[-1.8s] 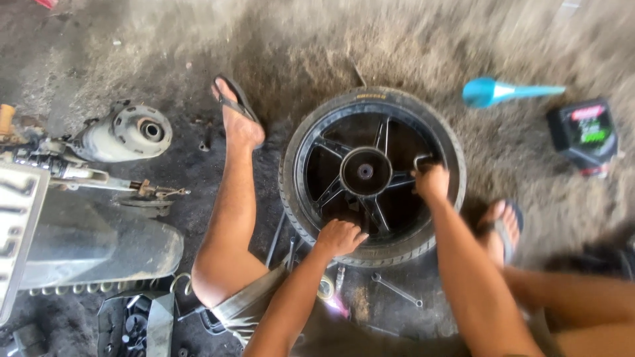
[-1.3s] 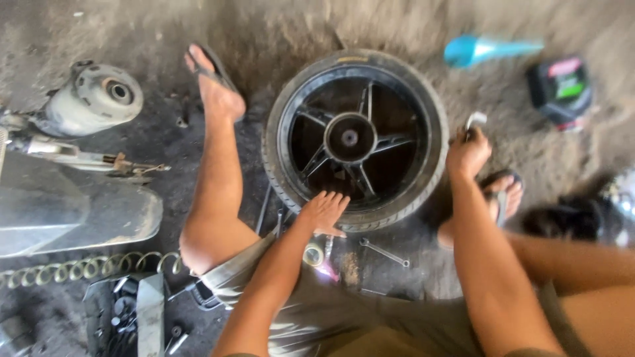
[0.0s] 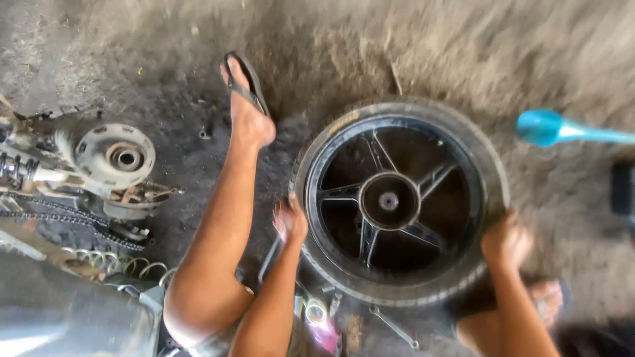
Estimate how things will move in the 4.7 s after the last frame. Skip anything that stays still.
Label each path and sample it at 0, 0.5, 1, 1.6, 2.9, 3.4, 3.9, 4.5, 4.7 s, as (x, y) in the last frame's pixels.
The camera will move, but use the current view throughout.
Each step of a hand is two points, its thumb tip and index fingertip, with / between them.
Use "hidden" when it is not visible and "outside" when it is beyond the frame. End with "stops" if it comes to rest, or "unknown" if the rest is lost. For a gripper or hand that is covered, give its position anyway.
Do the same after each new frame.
black five-spoke motorcycle wheel with tire: (394, 201) (390, 193) (407, 213) (389, 208) (398, 215) (402, 217) (405, 213) (392, 204) (386, 202)
bent metal tire lever: hidden hidden hidden (529, 234) (459, 177) (460, 180) (461, 174) (445, 167) (439, 167)
left hand: (295, 194)/(290, 201) (285, 195)/(287, 201) (309, 202)/(279, 193) (293, 198)/(285, 203) (301, 204)/(292, 204) (308, 206)/(295, 199) (345, 267)/(336, 253) (328, 248)/(323, 248) (311, 226)/(308, 214)
right hand: (505, 218)/(506, 218) (508, 207)/(507, 208) (535, 210)/(562, 204) (515, 249)/(533, 245) (451, 184)/(443, 182) (452, 182)/(448, 181) (456, 178)/(452, 173) (442, 171)/(437, 165) (435, 169)/(430, 164)

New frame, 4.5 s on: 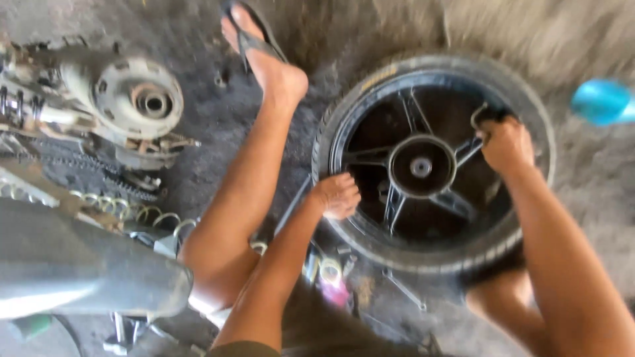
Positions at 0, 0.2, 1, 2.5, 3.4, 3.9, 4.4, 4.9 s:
black five-spoke motorcycle wheel with tire: (426, 167) (419, 163) (421, 171) (422, 180) (420, 182) (417, 168) (417, 157) (422, 161)
bent metal tire lever: (490, 132) (482, 133) (484, 137) (499, 151) (548, 164) (604, 216) stops
left hand: (352, 205)/(347, 205) (337, 182)/(335, 169) (296, 184)/(301, 186) (320, 153)/(312, 155) (318, 154)/(309, 155) (510, 234)/(485, 213) (494, 214)/(474, 193) (504, 205)/(480, 190)
right hand: (486, 135)/(481, 128) (478, 132)/(473, 127) (483, 141)/(482, 133) (480, 150)/(475, 148) (521, 167)/(522, 165) (545, 189)/(536, 199) (539, 176)/(538, 184) (565, 134)/(597, 136)

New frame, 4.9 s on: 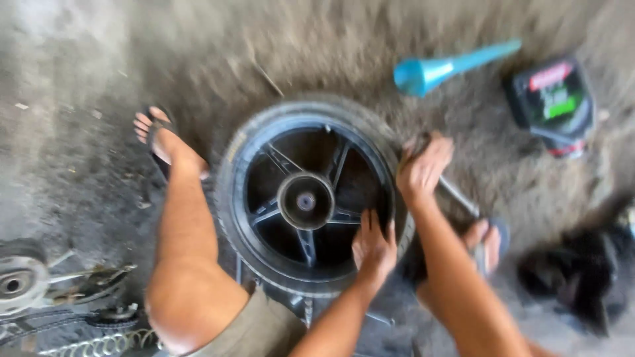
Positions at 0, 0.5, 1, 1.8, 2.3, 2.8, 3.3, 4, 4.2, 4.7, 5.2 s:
black five-spoke motorcycle wheel with tire: (309, 199) (314, 194) (308, 174) (300, 196) (302, 194) (319, 196) (305, 207) (312, 221) (319, 218) (323, 222) (322, 215)
left hand: (391, 214)/(372, 205) (397, 216)/(378, 207) (368, 234)/(350, 223) (376, 219)/(360, 225) (379, 217)/(361, 225) (200, 166)/(202, 177) (74, 125)/(94, 119) (96, 125)/(105, 122) (157, 150)/(158, 148) (223, 160)/(223, 177) (222, 168)/(232, 184)
right hand: (414, 134)/(436, 128) (410, 142)/(428, 135) (384, 202)/(411, 194) (393, 161)/(400, 162) (402, 162)/(409, 163) (424, 165)/(439, 165) (431, 180)/(431, 186) (423, 161)/(426, 181) (418, 160)/(422, 183) (417, 163)/(428, 177) (406, 161)/(425, 167)

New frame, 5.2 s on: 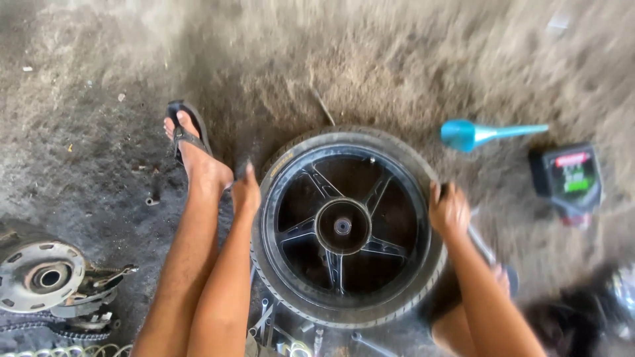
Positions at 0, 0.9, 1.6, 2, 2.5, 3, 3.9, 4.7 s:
black five-spoke motorcycle wheel with tire: (345, 227) (348, 223) (341, 197) (341, 185) (332, 182) (342, 181) (338, 176) (344, 187)
left hand: (251, 168)/(254, 186) (246, 185)/(252, 207) (179, 114)/(179, 102) (243, 214)/(241, 223) (334, 249)/(328, 237) (332, 256)/(328, 252) (292, 228)/(282, 220) (295, 229)/(281, 222)
right hand: (433, 184)/(448, 192) (429, 189)/(454, 184) (440, 193)/(442, 199) (442, 187)/(453, 195) (353, 257)/(362, 251) (346, 257)/(344, 246) (409, 175)/(438, 160) (414, 176)/(433, 157)

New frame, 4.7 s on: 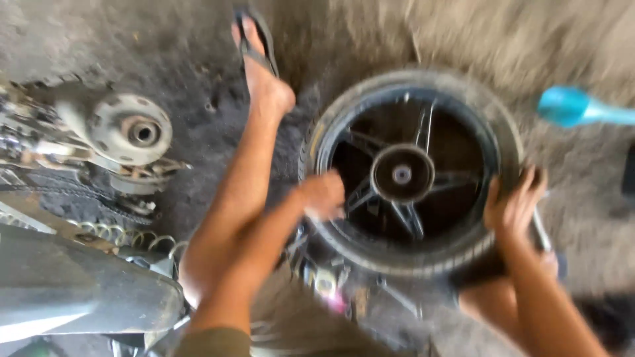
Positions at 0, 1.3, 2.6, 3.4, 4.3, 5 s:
black five-spoke motorcycle wheel with tire: (407, 174) (404, 191) (392, 206) (384, 178) (383, 170) (378, 173)
left hand: (343, 208)/(328, 197) (327, 208)/(318, 198) (330, 199)/(333, 195) (397, 256)/(398, 241) (385, 245)/(385, 230) (381, 248)/(386, 236)
right hand: (494, 176)/(524, 159) (518, 138)/(525, 159) (501, 181)/(513, 181) (407, 253)/(405, 243) (405, 242)/(398, 231) (401, 242)/(395, 232)

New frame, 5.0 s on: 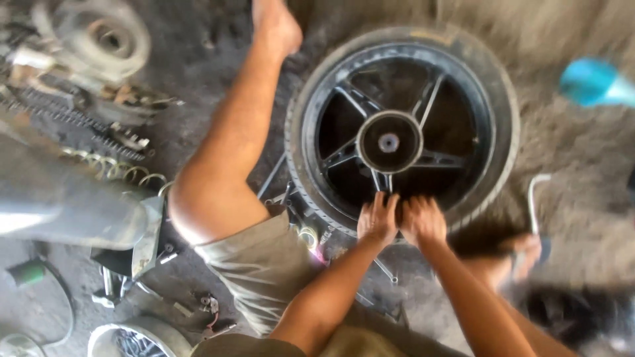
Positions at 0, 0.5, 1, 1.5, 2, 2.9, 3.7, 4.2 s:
black five-spoke motorcycle wheel with tire: (395, 139) (392, 148) (387, 155) (382, 153) (383, 172) (400, 171) (424, 170) (415, 175)
left hand: (390, 209)/(397, 197) (389, 210)/(389, 202) (393, 221)/(374, 216) (391, 212)/(371, 210) (340, 206)/(335, 194) (439, 279)/(439, 222) (318, 178)/(320, 178) (333, 198)/(317, 211)
right hand: (406, 211)/(402, 202) (447, 194)/(451, 196) (471, 182)/(513, 177) (456, 190)/(504, 182) (415, 261)/(435, 271) (533, 203)/(506, 216) (498, 199)/(526, 196) (507, 229)/(527, 219)

